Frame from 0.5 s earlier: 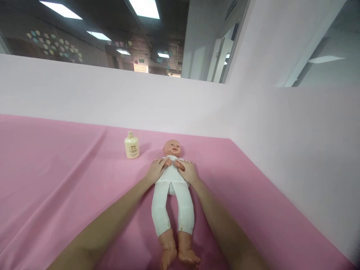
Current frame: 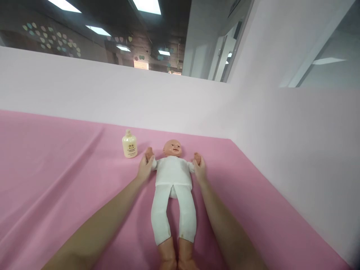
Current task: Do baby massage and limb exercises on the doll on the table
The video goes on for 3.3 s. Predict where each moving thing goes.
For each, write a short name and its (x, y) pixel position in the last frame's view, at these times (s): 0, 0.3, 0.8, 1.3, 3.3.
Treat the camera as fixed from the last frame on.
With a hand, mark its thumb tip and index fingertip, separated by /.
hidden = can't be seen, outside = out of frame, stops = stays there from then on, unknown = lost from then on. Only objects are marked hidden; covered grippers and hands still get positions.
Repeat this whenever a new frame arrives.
left hand: (153, 155)/(152, 153) (133, 153)/(136, 154) (130, 152)/(137, 151) (146, 153)/(146, 151) unknown
right hand: (193, 157)/(194, 153) (213, 159)/(213, 159) (217, 159)/(212, 158) (202, 155)/(202, 151) (208, 156)/(209, 151)

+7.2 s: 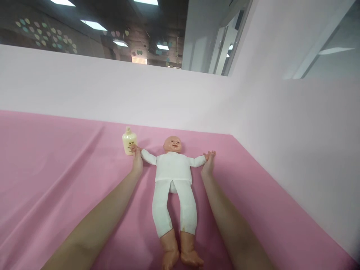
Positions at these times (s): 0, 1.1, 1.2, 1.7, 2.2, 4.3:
left hand: (138, 147)/(141, 145) (166, 161)/(165, 154) (164, 159)/(164, 153) (137, 149)/(140, 148) (140, 148)/(144, 148) (143, 149)/(144, 145)
right hand: (212, 152)/(211, 150) (181, 162)/(180, 154) (183, 160)/(182, 152) (213, 153)/(208, 149) (214, 154)/(210, 150) (202, 152)/(206, 147)

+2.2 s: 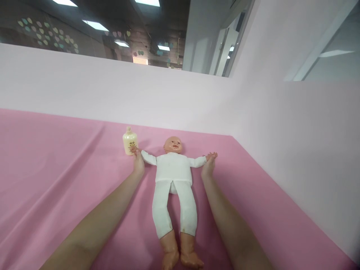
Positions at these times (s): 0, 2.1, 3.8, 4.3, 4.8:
left hand: (140, 148)/(144, 148) (143, 149)/(145, 145) (135, 152)/(143, 151) (151, 150)/(150, 144) (165, 158)/(166, 152)
right hand: (214, 155)/(210, 151) (202, 152)/(206, 148) (209, 157)/(210, 151) (196, 154)/(197, 145) (186, 162)/(181, 151)

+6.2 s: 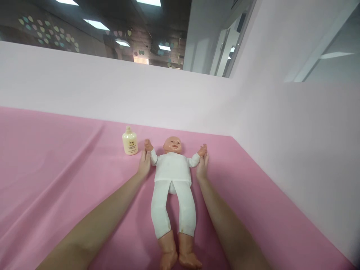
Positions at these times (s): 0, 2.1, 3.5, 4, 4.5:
right hand: (201, 155)/(205, 147) (199, 156)/(204, 147) (206, 158)/(208, 152) (199, 157)/(204, 146) (188, 163)/(185, 150)

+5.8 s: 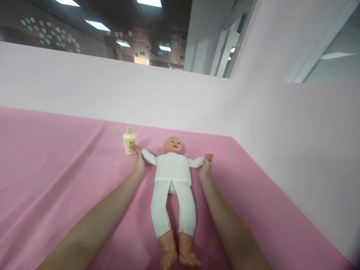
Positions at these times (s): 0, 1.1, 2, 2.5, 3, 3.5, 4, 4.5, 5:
right hand: (204, 159)/(209, 152) (191, 160)/(194, 147) (198, 158)/(203, 147) (189, 162)/(189, 149) (191, 160)/(194, 147) (201, 158)/(208, 149) (197, 158)/(201, 147) (187, 164)/(183, 152) (192, 159)/(195, 147)

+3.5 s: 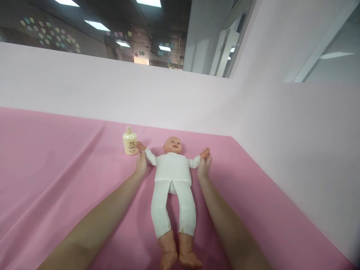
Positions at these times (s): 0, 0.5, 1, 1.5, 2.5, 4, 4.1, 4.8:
left hand: (144, 149)/(148, 145) (152, 151)/(153, 148) (163, 159)/(163, 153) (153, 152)/(155, 149) (150, 151)/(152, 149) unknown
right hand: (201, 158)/(208, 149) (197, 158)/(202, 147) (188, 164)/(183, 152) (192, 159)/(195, 147) (196, 158)/(200, 147) (205, 159)/(209, 151) (203, 158)/(208, 150) (187, 165)/(182, 152)

